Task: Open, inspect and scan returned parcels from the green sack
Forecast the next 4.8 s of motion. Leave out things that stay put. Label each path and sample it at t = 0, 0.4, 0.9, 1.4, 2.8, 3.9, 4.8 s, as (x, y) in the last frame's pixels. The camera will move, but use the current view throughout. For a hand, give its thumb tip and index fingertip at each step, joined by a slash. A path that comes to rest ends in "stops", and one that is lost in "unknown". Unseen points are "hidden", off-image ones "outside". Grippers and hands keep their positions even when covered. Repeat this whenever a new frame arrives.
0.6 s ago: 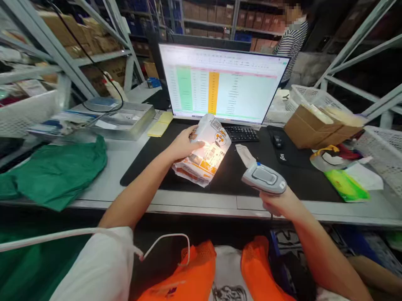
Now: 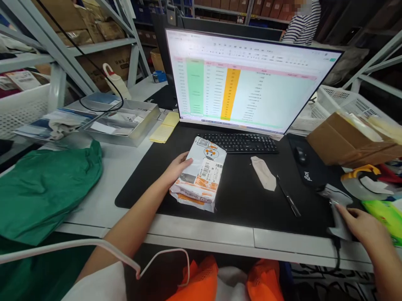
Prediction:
white and orange mailer bag: (201, 174) (200, 173) (203, 171) (231, 196) (247, 220) (216, 205) (215, 208)
left hand: (195, 159)/(194, 153) (194, 159)/(192, 152) (193, 162)/(190, 149) (237, 221)/(252, 213) (215, 231)/(220, 225) (220, 222)/(217, 209) (223, 212)/(220, 200)
right hand: (335, 202)/(340, 214) (267, 158)/(264, 154) (263, 154)/(267, 149) (295, 200)/(296, 198) (285, 208)/(277, 211) unknown

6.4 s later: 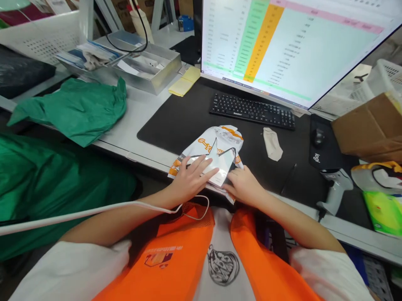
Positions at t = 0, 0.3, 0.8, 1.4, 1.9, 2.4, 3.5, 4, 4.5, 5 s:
white and orange mailer bag: (212, 155) (205, 151) (209, 128) (231, 148) (233, 135) (228, 112) (242, 136) stops
grey barcode scanner: (337, 189) (337, 189) (337, 189) (337, 189) (336, 194) (336, 199) (289, 168) (316, 175) (298, 177) (324, 164)
white shrink-wrapped box: (215, 166) (212, 153) (226, 122) (237, 111) (234, 106) (206, 86) (230, 111) (230, 112) (229, 108) (226, 110)
left hand: (206, 180)/(217, 169) (212, 175)/(224, 163) (223, 136)/(225, 106) (211, 139)/(217, 110) (220, 122)/(218, 118) (214, 119)/(202, 106) (222, 135)/(212, 123) (222, 136)/(212, 124) (221, 137)/(210, 122) (211, 121)/(216, 124)
right hand: (221, 185)/(228, 181) (221, 165)/(228, 173) (230, 148)/(233, 141) (257, 110)/(264, 90) (329, 151)/(332, 146) (329, 184)/(338, 187) (271, 175)/(272, 170) (298, 175)/(301, 183) (285, 179)/(287, 181) (312, 161)/(315, 163)

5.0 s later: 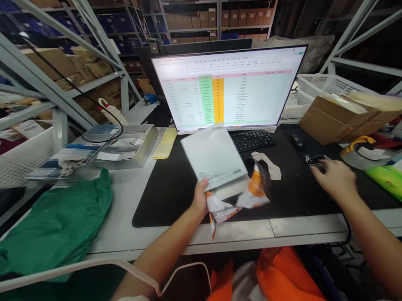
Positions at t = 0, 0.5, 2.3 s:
white and orange mailer bag: (242, 194) (242, 194) (282, 231)
grey barcode scanner: (320, 163) (325, 171) (325, 171)
white shrink-wrapped box: (215, 159) (204, 157) hidden
left hand: (207, 177)/(212, 173) (208, 176)/(205, 165) (309, 284)/(292, 264)
right hand: (309, 166)/(312, 165) (253, 147)/(250, 146) (276, 245)/(273, 215)

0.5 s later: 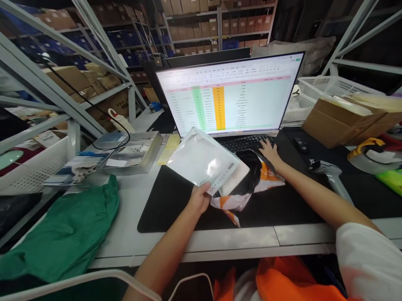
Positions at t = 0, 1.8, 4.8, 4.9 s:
white and orange mailer bag: (248, 184) (295, 248) hidden hidden
left hand: (210, 182)/(208, 171) (315, 296)/(297, 275) outside outside
right hand: (256, 151)/(253, 151) (279, 254)/(276, 222) unknown

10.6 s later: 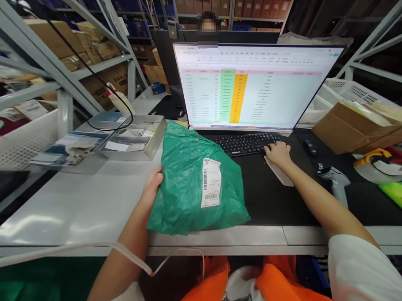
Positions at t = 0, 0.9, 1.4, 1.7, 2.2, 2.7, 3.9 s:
black utility knife: hidden (315, 191) (315, 193) (347, 188) (300, 192) (311, 174) (335, 210)
green plastic mailer bag: (196, 182) (211, 177) (223, 173) (234, 173) (249, 205) (241, 189) (230, 215)
right hand: (267, 147)/(270, 148) (312, 200)/(316, 196) (318, 201)/(313, 191) (337, 198)/(326, 181) (301, 186)/(282, 161) (314, 175)/(309, 169) (269, 231)/(275, 231)

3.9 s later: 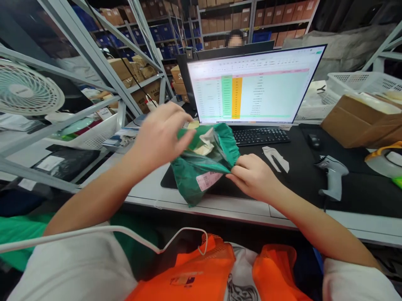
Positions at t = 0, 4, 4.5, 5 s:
cream and white padded packet: (204, 143) hidden (200, 201) (190, 173)

